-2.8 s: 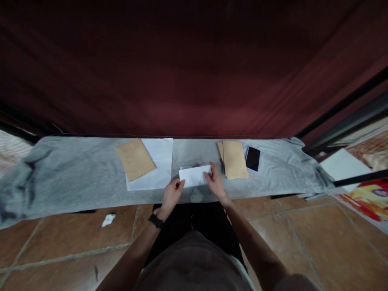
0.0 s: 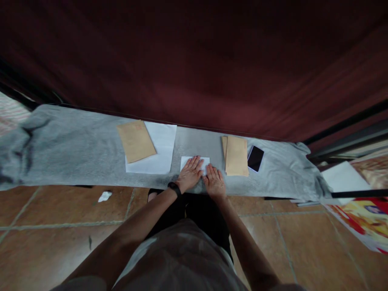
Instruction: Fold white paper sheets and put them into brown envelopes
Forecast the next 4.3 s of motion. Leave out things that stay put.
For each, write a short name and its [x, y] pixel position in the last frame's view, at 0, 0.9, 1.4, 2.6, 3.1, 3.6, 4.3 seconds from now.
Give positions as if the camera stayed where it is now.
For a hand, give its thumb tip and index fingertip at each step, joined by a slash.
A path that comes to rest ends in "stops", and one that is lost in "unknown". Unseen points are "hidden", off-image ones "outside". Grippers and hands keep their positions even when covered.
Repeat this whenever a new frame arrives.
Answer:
left hand: [201, 172]/[203, 161] [189, 170]/[185, 158] [188, 170]/[185, 161] [186, 169]/[183, 154] [200, 174]/[196, 162] [163, 168]/[165, 159] [143, 167]/[148, 164]
right hand: [205, 178]/[207, 167] [201, 170]/[205, 159] [202, 170]/[207, 160] [213, 170]/[213, 168] [207, 174]/[208, 176] [208, 175]/[210, 177] [209, 174]/[212, 169]

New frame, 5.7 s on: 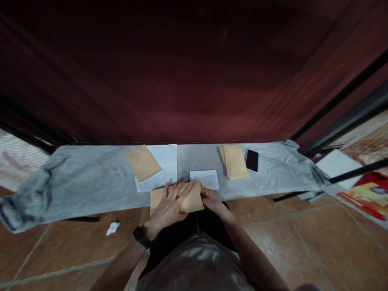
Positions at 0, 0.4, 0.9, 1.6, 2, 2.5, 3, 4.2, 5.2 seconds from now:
brown envelope: [178, 199] [179, 196] [173, 198] [169, 202] [168, 202] [168, 202] [175, 198] [187, 195] [201, 166]
left hand: [183, 211]/[189, 186] [178, 207]/[181, 183] [175, 208]/[172, 186] [173, 211]/[170, 189] [173, 212]/[167, 189] [172, 211]/[168, 188] [179, 208]/[175, 184] [190, 205]/[196, 182] unknown
right hand: [196, 199]/[192, 198] [209, 184]/[209, 183] [213, 184]/[216, 179] [209, 183]/[211, 181] [216, 180]/[217, 179] [215, 185]/[218, 189] [212, 185]/[214, 191] [209, 191]/[211, 181] [214, 182]/[215, 176]

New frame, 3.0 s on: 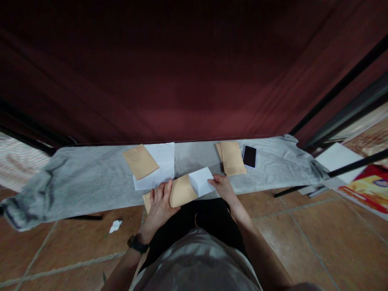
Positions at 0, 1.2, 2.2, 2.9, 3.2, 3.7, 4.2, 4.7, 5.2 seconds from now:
brown envelope: [172, 195] [183, 191] [197, 163] stops
left hand: [176, 205]/[171, 182] [186, 201]/[192, 179] unknown
right hand: [208, 182]/[210, 187] [205, 187]/[207, 178] [211, 179]/[212, 173] [204, 185]/[201, 179] [204, 185]/[201, 179] [204, 183]/[201, 180] [203, 183]/[199, 180] [198, 191]/[195, 182] [200, 190]/[197, 180]

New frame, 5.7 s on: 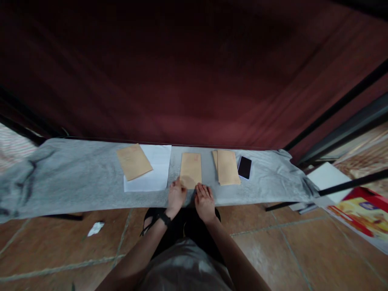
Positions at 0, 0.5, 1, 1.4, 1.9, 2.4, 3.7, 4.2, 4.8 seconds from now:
brown envelope: [191, 171] [195, 162] [193, 173] [192, 171] [189, 172] [190, 177] [189, 175] [189, 173] [195, 169]
left hand: [183, 188]/[182, 179] [198, 183]/[197, 173] [187, 188]/[186, 182] [184, 186]/[184, 179] [190, 183]/[192, 177] [197, 165]/[198, 158] [185, 206]/[185, 195] [182, 197]/[187, 195] [184, 198]/[189, 193]
right hand: [197, 196]/[195, 186] [197, 186]/[194, 181] [193, 184]/[188, 189] [190, 188]/[185, 191] [190, 200]/[191, 188] [190, 200]/[189, 187] [196, 199]/[197, 189] [200, 190]/[200, 188] [200, 184]/[202, 188]

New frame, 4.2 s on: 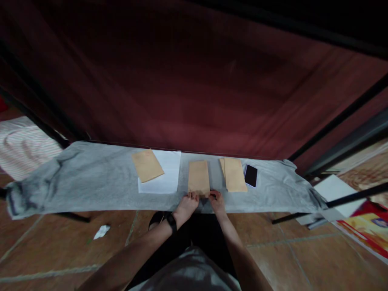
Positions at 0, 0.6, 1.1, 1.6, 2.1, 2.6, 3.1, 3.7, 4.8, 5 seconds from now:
brown envelope: [199, 178] [205, 174] [232, 173] stops
white paper sheet: [164, 173] [164, 173] [164, 173] [164, 173] [165, 174] [166, 173] [183, 185] [198, 184] stops
left hand: [192, 200]/[196, 198] [194, 201]/[198, 197] [174, 196]/[176, 187] [169, 194]/[172, 189] [170, 196]/[174, 192] [171, 196]/[175, 193] [201, 208]/[205, 203] [193, 202]/[193, 192] [182, 198]/[181, 191] [181, 196]/[180, 189]
right hand: [210, 194]/[209, 193] [210, 188]/[211, 192] [236, 185]/[239, 188] [238, 185]/[239, 189] [235, 188]/[234, 190] [234, 190]/[233, 191] [207, 191]/[205, 194] [213, 193]/[215, 187] [201, 194]/[202, 185] [201, 194]/[202, 185]

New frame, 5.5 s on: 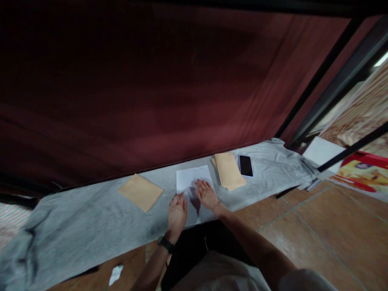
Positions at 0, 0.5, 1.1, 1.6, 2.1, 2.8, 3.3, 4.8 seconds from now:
white paper sheet: [196, 195] [195, 197] [196, 196] [197, 196] [197, 194] [197, 194] [195, 191] [196, 207]
left hand: [185, 201]/[184, 194] [190, 183]/[186, 175] [195, 180]/[195, 172] [193, 199]/[192, 189] [192, 209]/[192, 198] [181, 197]/[179, 194] [186, 180]/[183, 182] [206, 199]/[209, 191]
right hand: [197, 191]/[195, 184] [196, 182]/[195, 175] [200, 178]/[201, 170] [200, 178]/[201, 170] [197, 203]/[197, 192] [216, 207]/[214, 196] [216, 200]/[217, 188] [215, 218]/[204, 210]

